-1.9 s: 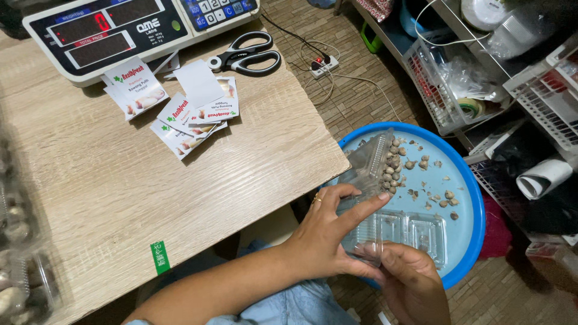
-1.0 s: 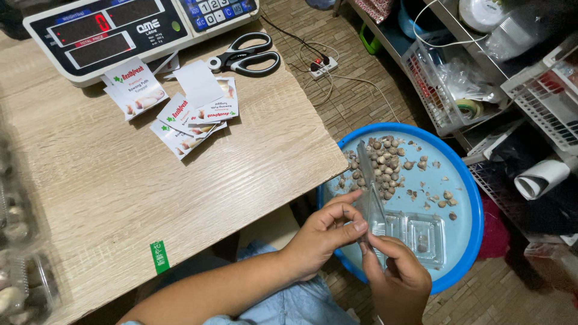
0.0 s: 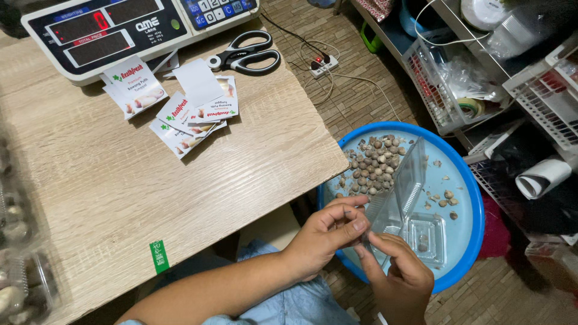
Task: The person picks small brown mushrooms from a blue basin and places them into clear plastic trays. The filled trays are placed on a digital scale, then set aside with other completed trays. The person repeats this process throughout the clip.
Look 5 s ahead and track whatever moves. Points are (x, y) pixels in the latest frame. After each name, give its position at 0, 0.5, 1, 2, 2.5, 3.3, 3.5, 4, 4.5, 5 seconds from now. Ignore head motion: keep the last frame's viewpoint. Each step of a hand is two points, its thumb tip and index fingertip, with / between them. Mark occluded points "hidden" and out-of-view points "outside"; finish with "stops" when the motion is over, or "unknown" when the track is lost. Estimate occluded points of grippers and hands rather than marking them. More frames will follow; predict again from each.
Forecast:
clear plastic clamshell tray: (388, 203) (379, 186) (377, 226) (167, 192) (152, 198) stops
clear plastic clamshell tray: (397, 199) (384, 186) (453, 218) (407, 223) stops
handful of small brown bulbs: hidden hidden hidden hidden hidden hidden (368, 228) (364, 226) (362, 222) (383, 225)
left hand: (362, 224)/(365, 227) (368, 232)/(366, 233) (348, 249)/(345, 253) (119, 257)/(128, 255) (146, 239)/(104, 211) (124, 247)/(93, 223) (123, 249)/(96, 226) stops
right hand: (358, 249)/(369, 236) (373, 244)/(374, 237) (523, 252)/(529, 245) (321, 234)/(326, 217) (367, 287)/(356, 267) (360, 218)/(365, 216) (370, 228)/(364, 220) (364, 228)/(366, 218) (351, 216)/(357, 218) (379, 218)/(382, 216)

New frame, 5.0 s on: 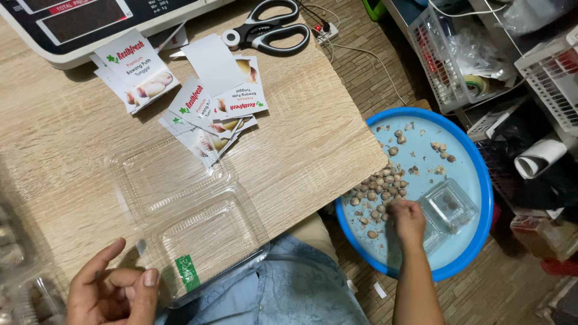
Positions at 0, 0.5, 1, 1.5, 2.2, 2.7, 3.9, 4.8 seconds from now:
handful of small brown bulbs: (397, 212) (428, 197) (348, 211) (204, 237) stops
handful of small brown bulbs: hidden hidden hidden hidden (360, 184) (357, 193) (327, 229) (193, 236)
left hand: (153, 269)/(118, 243) (164, 272)/(130, 240) (165, 272)/(126, 236) (158, 272)/(115, 238) (153, 268)/(110, 236) (155, 268)/(114, 237) (165, 271)/(128, 234) (144, 271)/(107, 239)
right hand: (394, 206)/(396, 203) (423, 184)/(428, 187) (195, 223)/(191, 227) (312, 230)/(325, 246) (357, 186)/(358, 178) (358, 196)/(354, 188) (315, 231)/(314, 220) (350, 210)/(354, 199)

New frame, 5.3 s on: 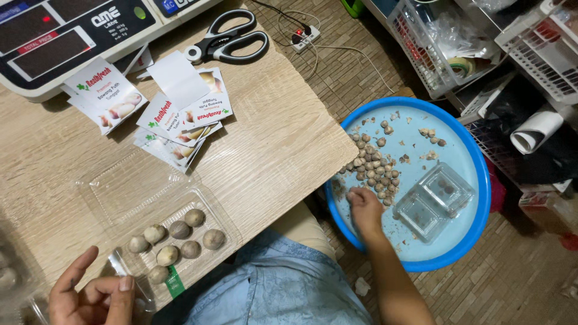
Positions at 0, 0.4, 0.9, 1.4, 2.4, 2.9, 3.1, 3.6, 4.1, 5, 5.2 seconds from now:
handful of small brown bulbs: (354, 196) (375, 194) (382, 209) (374, 212) (397, 205) (406, 213) (393, 197) (417, 183) (147, 255) (173, 244) (173, 244)
handful of small brown bulbs: hidden hidden hidden hidden hidden hidden hidden hidden hidden (365, 192) (388, 194)
left hand: (130, 276)/(88, 252) (131, 274)/(91, 249) (132, 274)/(92, 248) (132, 274)/(92, 248) (132, 274)/(92, 248) (132, 272)/(92, 247) (135, 275)/(96, 248) (138, 282)/(103, 252) (132, 285)/(96, 254) (125, 278)/(84, 255) (125, 277)/(87, 253)
right hand: (350, 194)/(351, 190) (377, 193)/(374, 185) (378, 208)/(380, 200) (365, 209)/(371, 207) (389, 197)/(393, 202) (424, 209)/(411, 199) (385, 195)/(388, 193) (415, 177)/(420, 182) (145, 274)/(133, 256) (365, 191)/(363, 184) (394, 197)/(391, 187)

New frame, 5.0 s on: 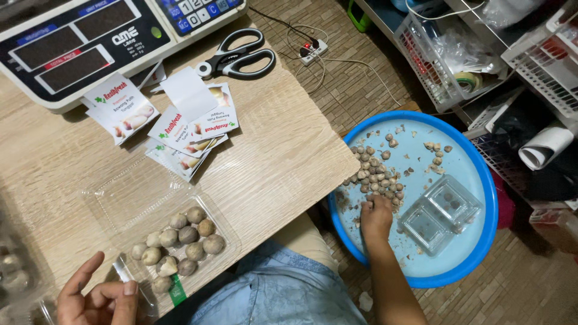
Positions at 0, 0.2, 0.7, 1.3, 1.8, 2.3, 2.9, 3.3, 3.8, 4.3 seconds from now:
clear plastic clamshell tray: (161, 221) (161, 221) (161, 221) (161, 221) (161, 221) (161, 221) (161, 221) (161, 221) (172, 227) (93, 207)
handful of small brown bulbs: (177, 245) (177, 245) (177, 245) (177, 245) (177, 245) (177, 245) (177, 245) (177, 245) (177, 245) (115, 231)
handful of small brown bulbs: (174, 242) (174, 242) (174, 242) (174, 242) (174, 242) (174, 242) (174, 242) (174, 242) (174, 242) (98, 237)
handful of small brown bulbs: (179, 248) (179, 248) (179, 248) (179, 248) (179, 248) (179, 248) (179, 248) (179, 248) (179, 248) (122, 232)
handful of small brown bulbs: (370, 203) (393, 207) (407, 203) (396, 191) (371, 184) (408, 189) (123, 297) (122, 300) (188, 252) (119, 232)
left hand: (133, 281)/(96, 257) (132, 280)/(98, 255) (132, 280)/(96, 255) (134, 281)/(96, 255) (133, 281)/(97, 255) (137, 290)/(108, 260) (123, 296)/(100, 264) (128, 295)/(104, 262) (155, 289)/(124, 246) (47, 309)/(10, 231)
right hand: (369, 202)/(368, 195) (399, 209)/(396, 199) (418, 198)/(415, 189) (401, 181)/(395, 177) (365, 182)/(369, 179) (408, 173)/(409, 178) (132, 306)/(99, 275) (141, 315)/(96, 277) (230, 231)/(225, 202) (202, 202)/(179, 152)

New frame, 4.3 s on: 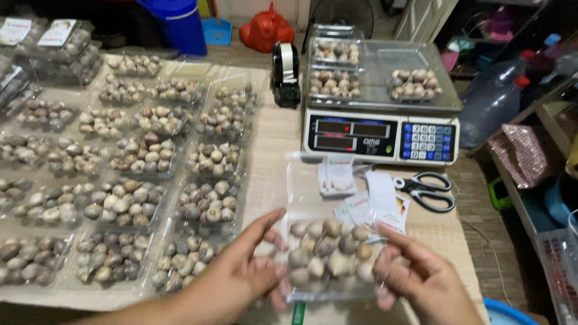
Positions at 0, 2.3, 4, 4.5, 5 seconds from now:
clear plastic clamshell tray: (331, 230) (407, 54) stops
handful of small brown bulbs: (331, 253) (408, 57) stops
handful of small brown bulbs: (329, 251) (408, 57) stops
handful of small brown bulbs: (332, 255) (408, 57) stops
handful of small brown bulbs: (331, 255) (408, 57) stops
left hand: (284, 271)/(285, 212) (323, 313)/(326, 289) unknown
right hand: (380, 273)/(377, 228) (531, 283)/(541, 277) (441, 29)/(446, 22) (450, 35)/(452, 24) outside

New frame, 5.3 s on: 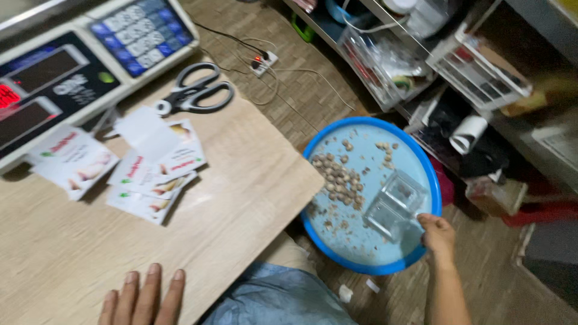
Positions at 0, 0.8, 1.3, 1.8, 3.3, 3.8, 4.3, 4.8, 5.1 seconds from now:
clear plastic clamshell tray: (396, 206) (408, 194) (389, 209) (359, 208) (154, 284) (132, 279) stops
clear plastic clamshell tray: hidden (407, 192) (394, 198) stops
single pale brown bulb: hidden hidden hidden (411, 262) hidden (173, 283) stops
left hand: (170, 293)/(178, 273) (280, 307)/(276, 270) (372, 233)/(361, 224) (357, 213)/(355, 209) (97, 287)/(113, 284) (76, 299)/outside unknown
right hand: (422, 216)/(420, 215) (389, 214)/(391, 211) (403, 234)/(404, 227) (407, 246)/(412, 246) (216, 320)/(217, 318) (336, 186)/(342, 168) (330, 186)/(330, 183) (327, 169)/(331, 163) (323, 166)/(325, 155)

